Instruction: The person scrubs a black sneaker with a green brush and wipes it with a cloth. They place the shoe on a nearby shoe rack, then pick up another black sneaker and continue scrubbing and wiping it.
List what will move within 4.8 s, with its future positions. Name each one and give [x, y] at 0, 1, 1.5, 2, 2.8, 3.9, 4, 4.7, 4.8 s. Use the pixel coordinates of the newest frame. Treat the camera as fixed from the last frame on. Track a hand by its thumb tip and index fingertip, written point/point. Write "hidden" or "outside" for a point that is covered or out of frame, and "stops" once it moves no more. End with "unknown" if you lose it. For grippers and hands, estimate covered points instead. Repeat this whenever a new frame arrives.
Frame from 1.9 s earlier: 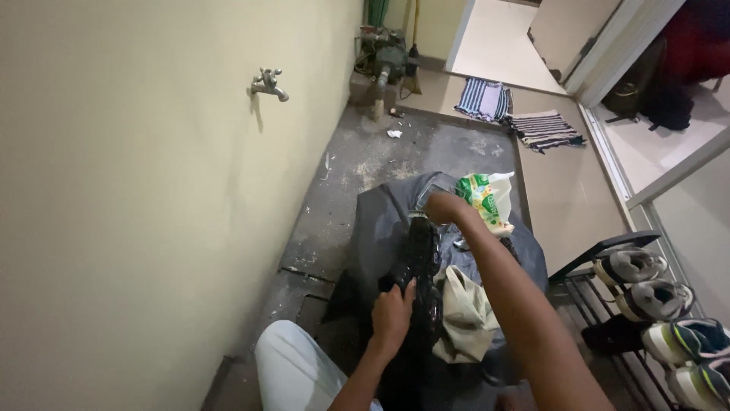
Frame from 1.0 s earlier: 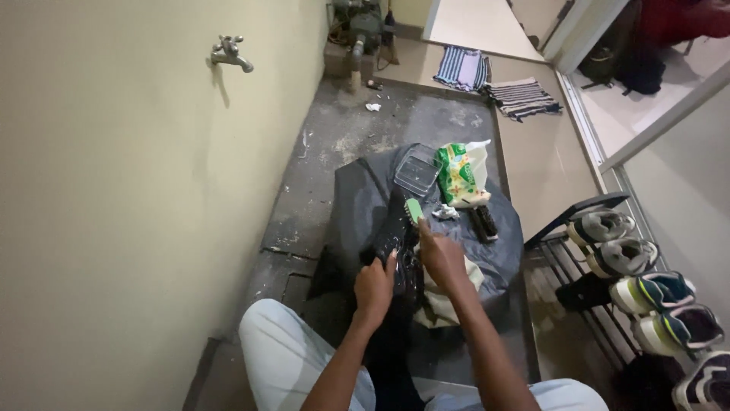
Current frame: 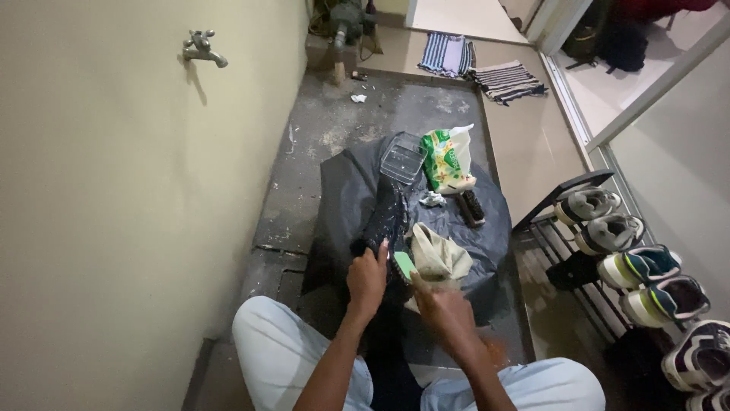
black sneaker: [386, 228] [384, 226] [387, 226] [390, 227] [398, 242] [408, 216] [404, 215] [389, 212] [395, 214]
green scrub brush: [404, 264] [402, 248] [407, 268] [421, 288] [444, 264] [450, 223] [452, 235] [449, 255] [455, 240]
left hand: [384, 247]/[383, 265] [385, 246]/[377, 264] [390, 245]/[382, 267] [389, 245]/[381, 265] [398, 259]/[389, 271] [411, 286]/[415, 265] [407, 284]/[406, 272] [403, 269]/[410, 254] [408, 273]/[413, 252]
right hand: [409, 301]/[414, 266] [411, 282]/[404, 258] [413, 308]/[414, 275] [425, 334]/[426, 300] [445, 313]/[452, 281] [459, 269]/[461, 236] [461, 287]/[463, 249] [449, 307]/[458, 274] [459, 291]/[467, 257]

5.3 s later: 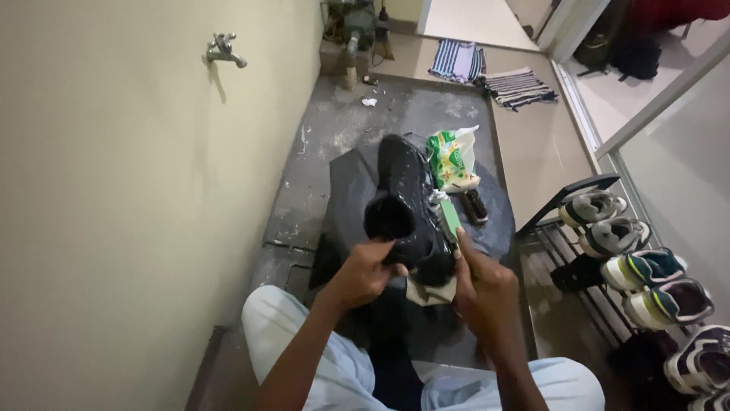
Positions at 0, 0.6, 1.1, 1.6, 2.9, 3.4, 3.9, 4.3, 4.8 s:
black sneaker: [408, 208] [393, 199] [405, 216] [405, 229] [399, 243] [393, 258] [390, 261] [380, 266] [384, 262]
green scrub brush: [449, 216] [440, 230] [424, 248] [433, 231] [437, 211] [416, 217] [405, 219] [402, 255] [431, 182]
left hand: [405, 269]/[408, 264] [411, 259]/[410, 248] [412, 247]/[418, 244] [398, 257]/[408, 262] [378, 212]/[386, 231] [376, 219]/[383, 237] [377, 214]/[375, 238] [364, 213]/[363, 230] [380, 203]/[376, 213]
right hand: [458, 260]/[460, 231] [439, 275]/[447, 246] [415, 298]/[431, 270] [430, 280]/[443, 251] [438, 251]/[439, 229] [419, 255]/[418, 231] [411, 259]/[415, 233] [406, 290]/[410, 267] [438, 200]/[436, 188]

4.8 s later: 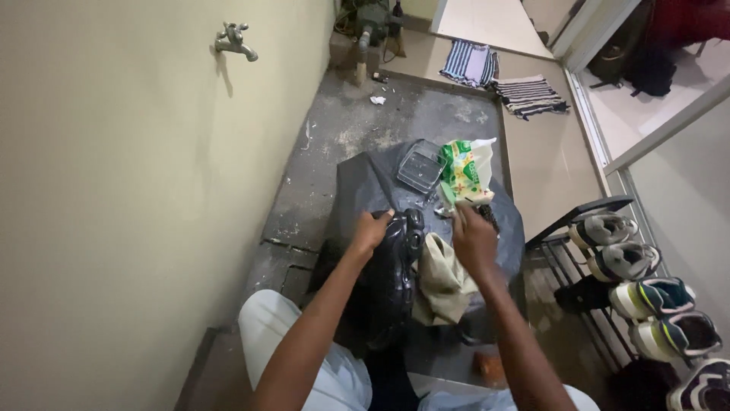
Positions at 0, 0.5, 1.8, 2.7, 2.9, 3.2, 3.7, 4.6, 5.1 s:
green scrub brush: [447, 195] [428, 159] [441, 176] [408, 232] [408, 210] [407, 215] [401, 219] [409, 290] [404, 279]
right hand: [453, 214]/[451, 201] [434, 181]/[431, 165] [450, 196]/[444, 199] [417, 264]/[410, 242] [417, 240]/[413, 220] [416, 249]/[410, 229] [407, 249]/[403, 227] [422, 338]/[416, 304] [412, 322]/[411, 292]

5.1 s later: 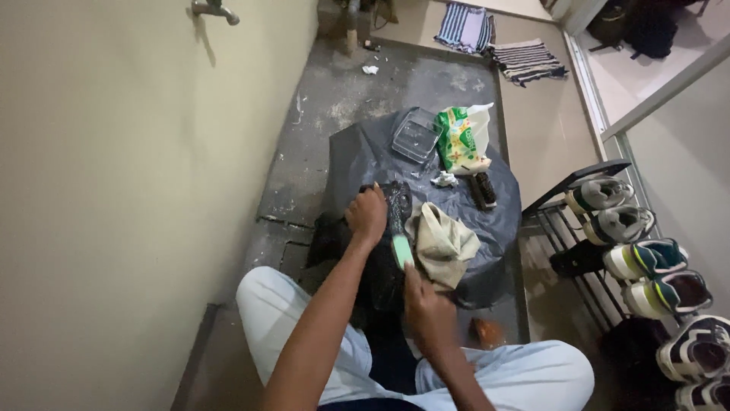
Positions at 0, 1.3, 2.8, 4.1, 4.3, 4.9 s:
green scrub brush: [401, 251] [392, 307] [410, 187] [410, 258] [404, 220] [425, 269]
right hand: [410, 293]/[408, 264] [401, 349]/[398, 325] [412, 210]/[410, 193] [418, 299]/[418, 269] [414, 247]/[411, 225] [428, 308]/[432, 283]

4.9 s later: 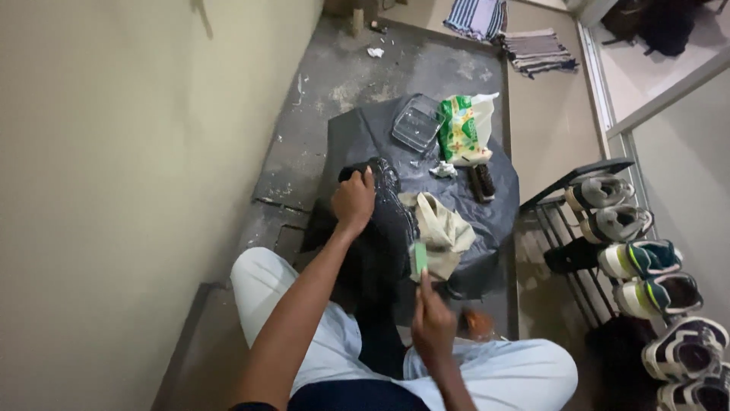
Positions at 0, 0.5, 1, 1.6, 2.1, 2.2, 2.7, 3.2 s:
black sneaker: [387, 221] [387, 221] [395, 219] [400, 220] stops
green scrub brush: [419, 258] [412, 275] [411, 276] [411, 273] [413, 277] [412, 258] [420, 277] [416, 287]
left hand: [369, 171]/[364, 191] [368, 171]/[364, 194] [380, 170]/[372, 186] [384, 169]/[375, 186] [382, 170]/[375, 184] [383, 171]/[374, 184] stops
right hand: [419, 297]/[424, 272] [409, 316]/[416, 295] [421, 318]/[415, 293] [424, 317]/[417, 287] [426, 319]/[419, 290] [423, 299]/[419, 272] [434, 318]/[428, 290] [424, 330]/[422, 302]

